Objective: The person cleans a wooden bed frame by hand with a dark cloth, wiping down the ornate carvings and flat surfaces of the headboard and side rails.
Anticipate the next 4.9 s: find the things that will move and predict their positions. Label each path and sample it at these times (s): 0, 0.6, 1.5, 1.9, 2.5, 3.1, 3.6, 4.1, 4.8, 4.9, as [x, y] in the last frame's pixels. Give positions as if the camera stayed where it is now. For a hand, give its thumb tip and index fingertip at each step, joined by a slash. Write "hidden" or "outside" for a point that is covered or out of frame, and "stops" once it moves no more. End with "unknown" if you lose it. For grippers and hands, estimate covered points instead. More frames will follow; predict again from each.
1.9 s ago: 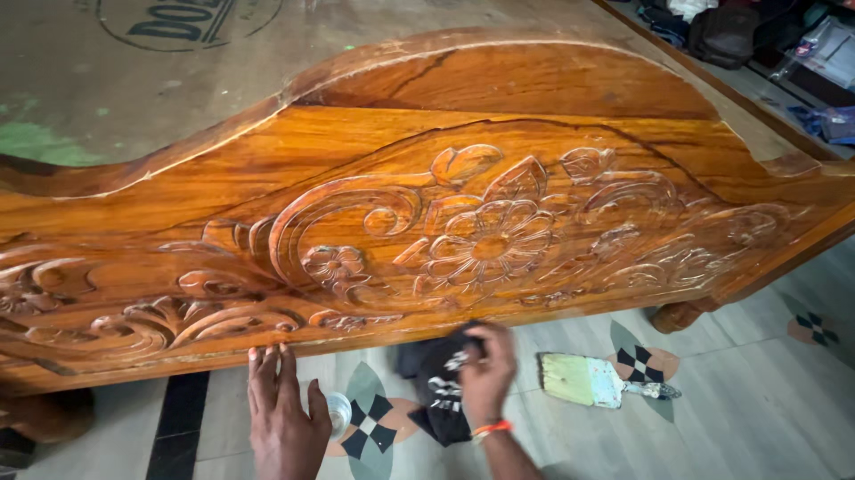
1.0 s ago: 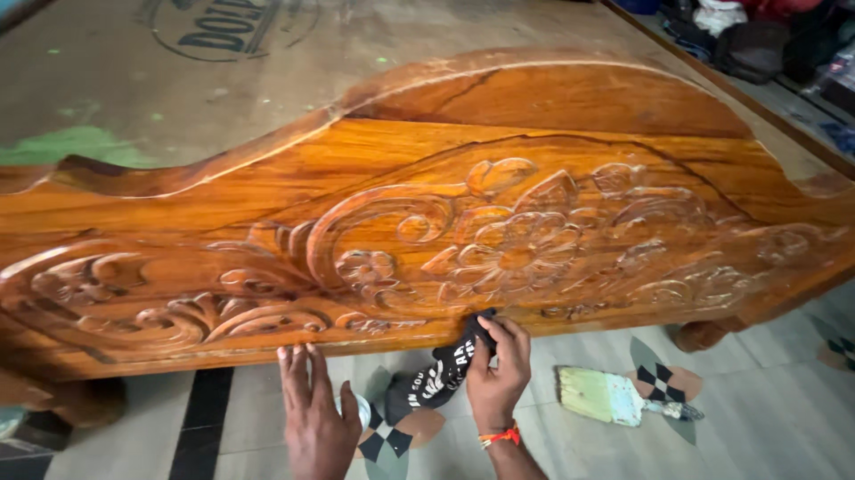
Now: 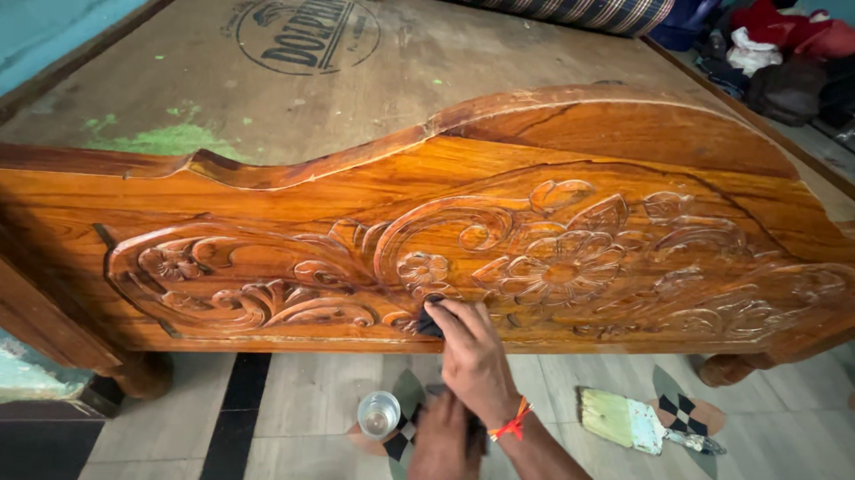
black cloth with white print: [430, 324] [434, 369] [453, 406] [491, 415] [425, 395] [463, 376] [452, 378] [447, 387] [459, 385] [464, 385]
small clear cup: [378, 415] [378, 415] [362, 408] [354, 405] [360, 404] [367, 401] stops
left hand: [478, 430]/[465, 386] [428, 424]/[431, 381] [382, 432]/[388, 384] [362, 426]/[358, 371] [388, 350]/[386, 329] [406, 274]/[407, 243] stops
right hand: [452, 335]/[432, 302] [443, 340]/[432, 315] [481, 343]/[471, 323] [496, 348]/[489, 325] [463, 351]/[443, 322] [481, 345]/[472, 307] [479, 339]/[462, 304] [483, 351]/[467, 311] [490, 355]/[479, 318] [494, 355]/[487, 315]

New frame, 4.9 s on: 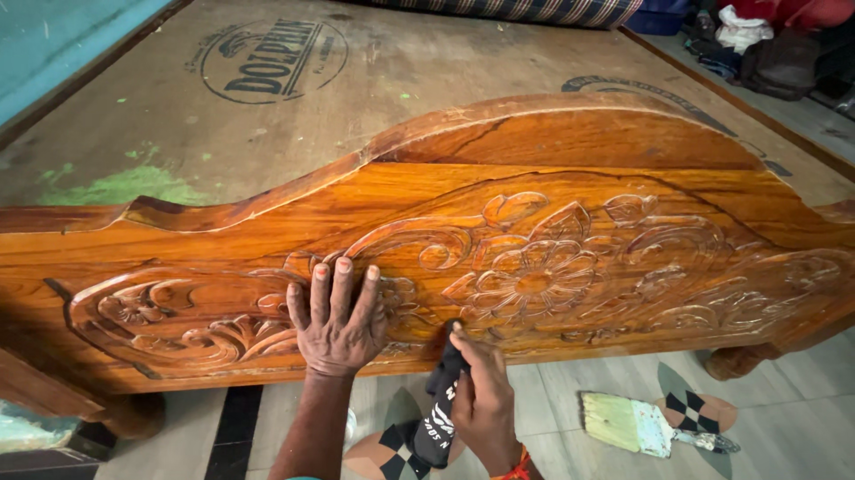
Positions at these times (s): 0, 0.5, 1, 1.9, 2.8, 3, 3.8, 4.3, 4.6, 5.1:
black cloth with white print: [438, 407] [427, 402] [421, 396] [467, 387] [441, 404] [491, 403] [592, 401] [603, 387] [614, 370] [630, 379]
left hand: [376, 299]/[373, 265] [376, 301]/[372, 265] [377, 300]/[373, 266] [375, 301]/[371, 264] [380, 303]/[368, 263] [378, 301]/[366, 260] [484, 348]/[505, 322] [610, 333]/[635, 307] stops
right hand: [469, 373]/[458, 333] [456, 379]/[457, 332] [457, 378]/[458, 328] [502, 360]/[507, 320] [454, 379]/[441, 363] [564, 373]/[553, 346] [673, 361]/[690, 358] [672, 352]/[694, 346] [700, 346]/[706, 342] [744, 334]/[750, 339]

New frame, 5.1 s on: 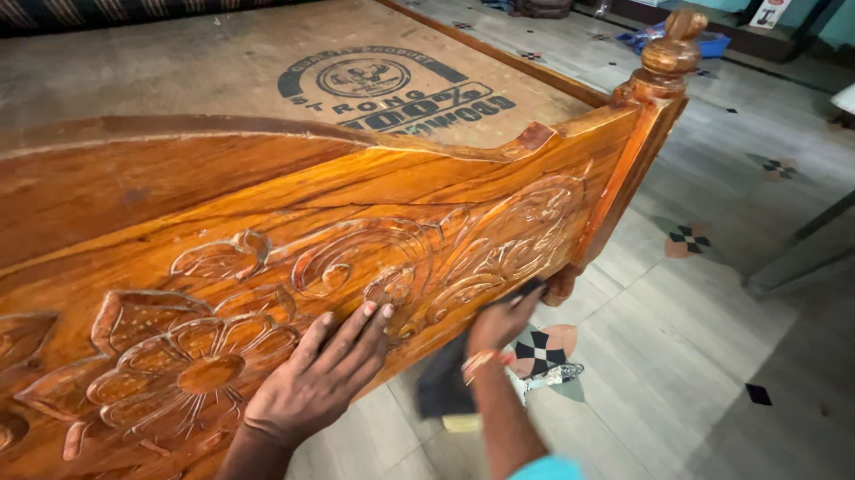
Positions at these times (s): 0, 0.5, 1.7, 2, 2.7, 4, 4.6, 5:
black cloth with white print: [448, 373] [436, 356] [415, 322] [467, 329] [527, 198] outside [379, 304] [242, 325]
left hand: [364, 372]/[375, 333] [363, 373]/[376, 333] [372, 376]/[379, 334] [363, 372]/[372, 340] [362, 375]/[375, 338] [344, 469]/[333, 465] outside outside
right hand: [523, 286]/[539, 282] [450, 339]/[477, 314] [418, 339]/[431, 302] [529, 226]/[554, 199] [513, 203]/[538, 173] [425, 479]/[394, 436] [351, 261]/[359, 233] [88, 389]/[89, 326]

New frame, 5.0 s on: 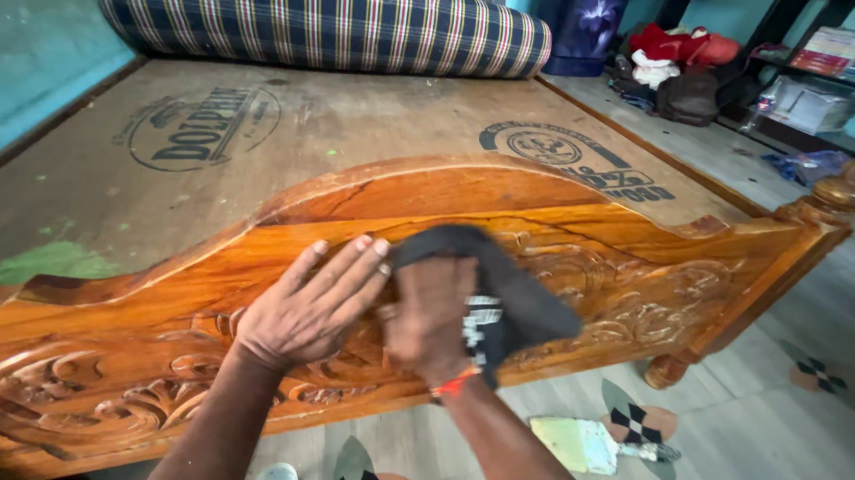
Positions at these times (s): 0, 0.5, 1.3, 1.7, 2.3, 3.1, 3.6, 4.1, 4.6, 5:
black cloth with white print: [488, 293] [585, 283] [474, 234] [428, 261] [347, 310] [328, 298] [231, 347] [262, 342] [168, 352] [135, 359]
left hand: [356, 307]/[379, 262] [349, 300]/[373, 259] [352, 310]/[360, 284] [407, 343]/[394, 301] [461, 277]/[465, 217] [413, 248]/[367, 199] [213, 299]/[140, 292] [219, 310]/[173, 307] [61, 310]/outside [68, 319]/outside
right hand: [391, 303]/[409, 266] [544, 239]/[596, 221] [374, 276]/[383, 229] [377, 322]/[380, 244] [516, 186]/[510, 157] [485, 188]/[484, 156] [334, 251]/[329, 184] [222, 214]/[257, 215] [242, 207]/[261, 209] [241, 202]/[267, 209]

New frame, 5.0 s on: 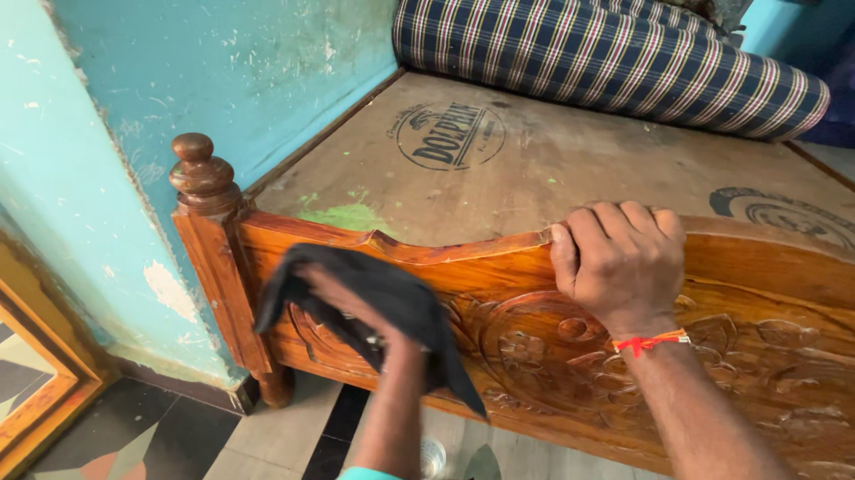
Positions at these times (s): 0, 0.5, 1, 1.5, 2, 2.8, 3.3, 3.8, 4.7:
black cloth with white print: [381, 313] [431, 305] [407, 306] [310, 277] [320, 296] [283, 285] [266, 365] [263, 349] [283, 402]
left hand: [353, 268]/[315, 265] [493, 282]/[471, 231] [426, 285]/[430, 241] [282, 226]/[306, 190] [392, 261]/[383, 220] [266, 261]/[265, 213] [290, 359]/[280, 336] [306, 330]/[287, 317] [318, 371]/[313, 365]
right hand: [559, 220]/[574, 230] [563, 221]/[576, 231] [572, 219]/[573, 223] [568, 220]/[571, 224] [569, 222]/[573, 228] [564, 220]/[571, 227] [565, 221]/[572, 226] [570, 227]/[574, 228] [600, 235]/[600, 224]

